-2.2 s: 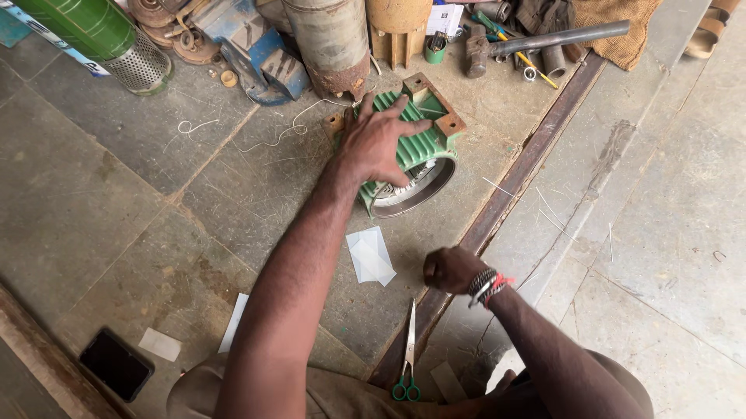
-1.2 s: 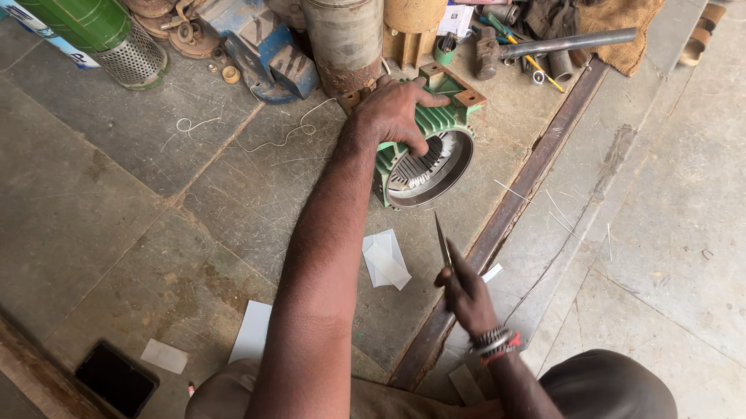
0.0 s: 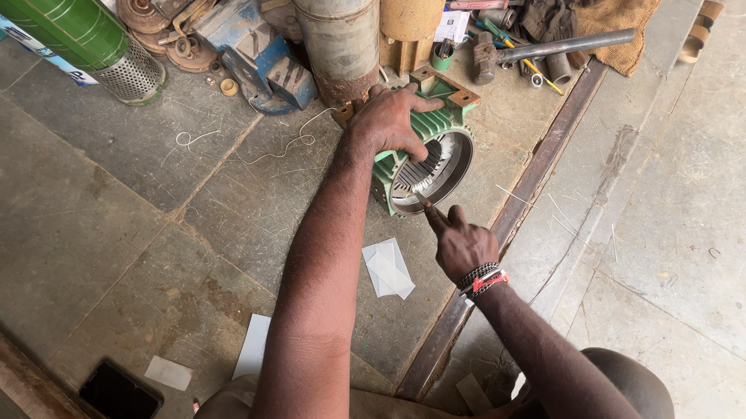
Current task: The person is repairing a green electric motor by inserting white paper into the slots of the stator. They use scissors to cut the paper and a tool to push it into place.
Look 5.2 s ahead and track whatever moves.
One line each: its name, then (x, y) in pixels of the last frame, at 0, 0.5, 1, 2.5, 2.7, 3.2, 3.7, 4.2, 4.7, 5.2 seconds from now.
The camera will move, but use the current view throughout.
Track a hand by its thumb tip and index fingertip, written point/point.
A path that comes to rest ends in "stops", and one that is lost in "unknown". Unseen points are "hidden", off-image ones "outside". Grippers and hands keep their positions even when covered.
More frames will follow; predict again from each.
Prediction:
green electric motor stator housing: (420, 144) (418, 144) (420, 146) (419, 144) (419, 146) (426, 156) (444, 173) (482, 207) (484, 209) (467, 201)
green-handled scissors: (437, 216) (431, 218) (453, 217) (438, 216) (438, 216) (471, 273) (488, 284) (495, 287) stops
left hand: (405, 166)/(439, 107) (403, 165)/(437, 104) (409, 169)/(439, 109) (406, 166)/(437, 104) (409, 168)/(440, 106) (429, 192)/(452, 127) (502, 218)/(466, 137) (473, 173)/(427, 125) (500, 229)/(472, 200) (438, 263)/(421, 165)
right hand: (450, 232)/(432, 208) (431, 233)/(426, 207) (467, 238)/(453, 215) (439, 231)/(433, 206) (443, 233)/(436, 208) (480, 299)/(476, 269) (514, 315)/(519, 278) (525, 295)/(553, 231) (488, 290)/(536, 229) (509, 254)/(535, 192)

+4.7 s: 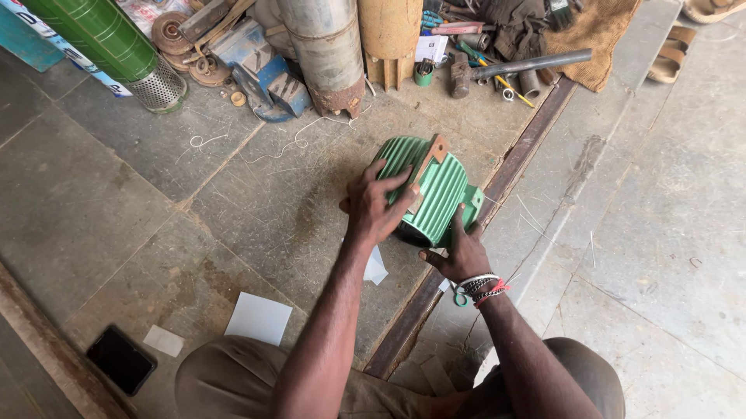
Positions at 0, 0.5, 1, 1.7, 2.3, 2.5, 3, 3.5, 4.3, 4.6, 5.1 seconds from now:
green electric motor stator housing: (424, 191) (414, 188) (403, 179) (323, 180) (315, 178) (317, 186) stops
white paper strip: hidden hidden hidden hidden hidden (344, 267) (347, 279) (339, 299) (316, 305) (314, 302) (319, 243)
left hand: (418, 195)/(404, 177) (378, 231)/(361, 146) (368, 198)/(351, 134) (302, 199)/(293, 144) (294, 223)/(255, 169) (279, 270)/(240, 232) (299, 294)/(293, 268) (320, 298)/(324, 290) (307, 307)/(313, 301) (301, 302)/(306, 297) (316, 265)/(327, 272)
right hand: (421, 256)/(464, 206) (442, 227)/(459, 173) (428, 202)/(435, 156) (344, 207)/(352, 173) (346, 271)/(356, 259) (351, 275)/(361, 263) (349, 293)/(361, 276) (348, 301)/(349, 297) (314, 326)/(320, 299) (312, 320)/(319, 298) (312, 244)/(326, 240)

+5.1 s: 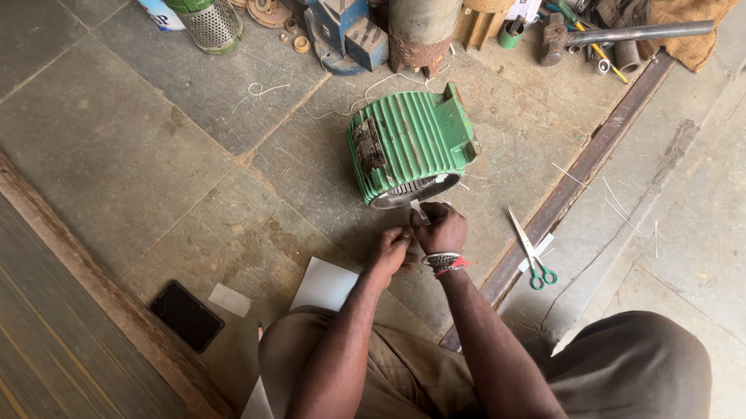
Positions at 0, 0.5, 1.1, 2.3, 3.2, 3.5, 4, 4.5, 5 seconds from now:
white paper strip: (418, 209) (404, 197) (404, 195) (407, 200) (407, 191) stops
left hand: (407, 233)/(415, 240) (404, 225)/(414, 221) (404, 223)/(410, 217) (400, 208)/(411, 204) (395, 175)/(364, 137) stops
right hand: (413, 210)/(424, 207) (403, 196)/(410, 195) (402, 194)/(406, 195) (407, 205)/(416, 198) (402, 195)/(403, 195) (405, 202)/(407, 200) (404, 197)/(407, 198) (404, 226)/(409, 195) (404, 242)/(410, 196)

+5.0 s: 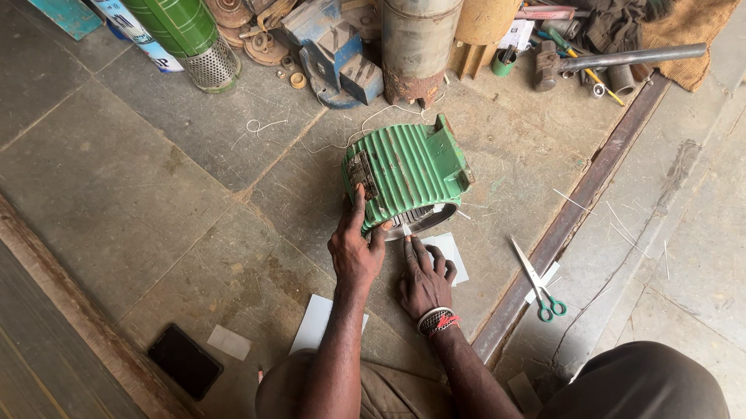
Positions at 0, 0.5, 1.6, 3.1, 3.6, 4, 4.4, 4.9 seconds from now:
white paper strip: hidden hidden (454, 249) (438, 325) (425, 250) (409, 232) stops
left hand: (391, 219)/(358, 186) (389, 218)/(358, 187) (390, 229)/(355, 194) (423, 324)/(433, 320) (404, 268)/(403, 254) (407, 254)/(414, 245) (406, 248)/(414, 235) (409, 233)/(413, 227)
right hand: (406, 285)/(411, 238) (400, 281)/(406, 233) (448, 265)/(464, 251) (431, 350)/(434, 317) (420, 254)/(432, 249) (404, 232)/(412, 229) (402, 226)/(407, 226) (408, 257)/(410, 242)

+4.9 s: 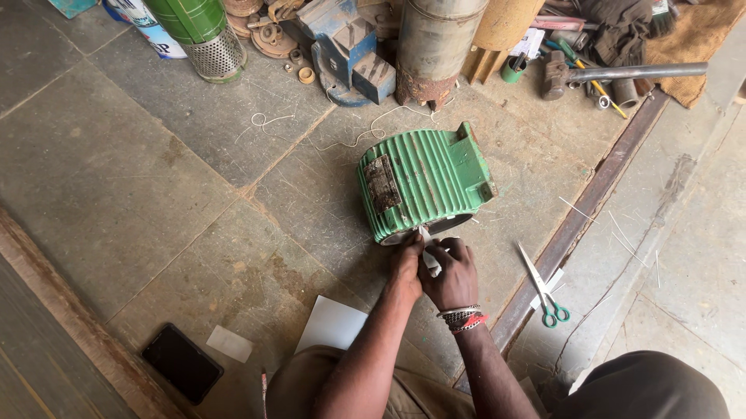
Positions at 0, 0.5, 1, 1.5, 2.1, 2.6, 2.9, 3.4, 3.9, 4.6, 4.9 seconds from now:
left hand: (421, 237)/(425, 230) (422, 243)/(383, 205) (418, 202)/(389, 150) (422, 211)/(389, 157) (429, 210)/(391, 156) (413, 271)/(392, 254) (408, 236)/(422, 236) (402, 230)/(427, 229) stops
right hand: (427, 262)/(429, 247) (422, 253)/(427, 247) (421, 236)/(423, 233) (420, 243)/(422, 239) (418, 244)/(428, 240) (423, 238)/(426, 242) (426, 255)/(426, 234) (427, 278)/(429, 239) (425, 272)/(426, 233) stops

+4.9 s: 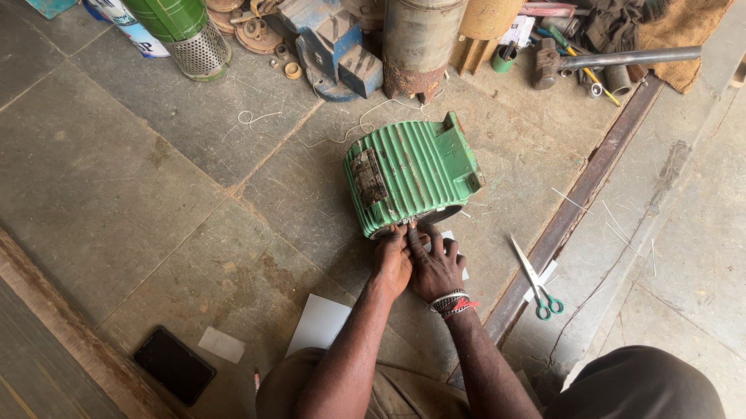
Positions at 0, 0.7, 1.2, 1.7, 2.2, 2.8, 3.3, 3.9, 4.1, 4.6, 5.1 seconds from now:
white paper strip: hidden hidden (472, 288) (462, 295) (456, 313) (435, 272) (408, 232) stops
left hand: (392, 225)/(414, 222) (400, 225)/(422, 223) (430, 299)/(420, 277) (453, 312)/(451, 285) (443, 314)/(446, 303) (416, 275)/(418, 263) (402, 248)/(407, 239) (404, 240)/(408, 233) (401, 230)/(403, 224) (387, 243)/(372, 243) (380, 235)/(355, 189)
right hand: (412, 267)/(409, 227) (434, 267)/(428, 235) (476, 302)/(488, 272) (467, 305)/(472, 297) (444, 326)/(443, 301) (436, 281)/(441, 273) (407, 229)/(412, 231) (404, 227)/(409, 223) (412, 246)/(414, 242) (405, 245)/(408, 244) (407, 244)/(411, 247)

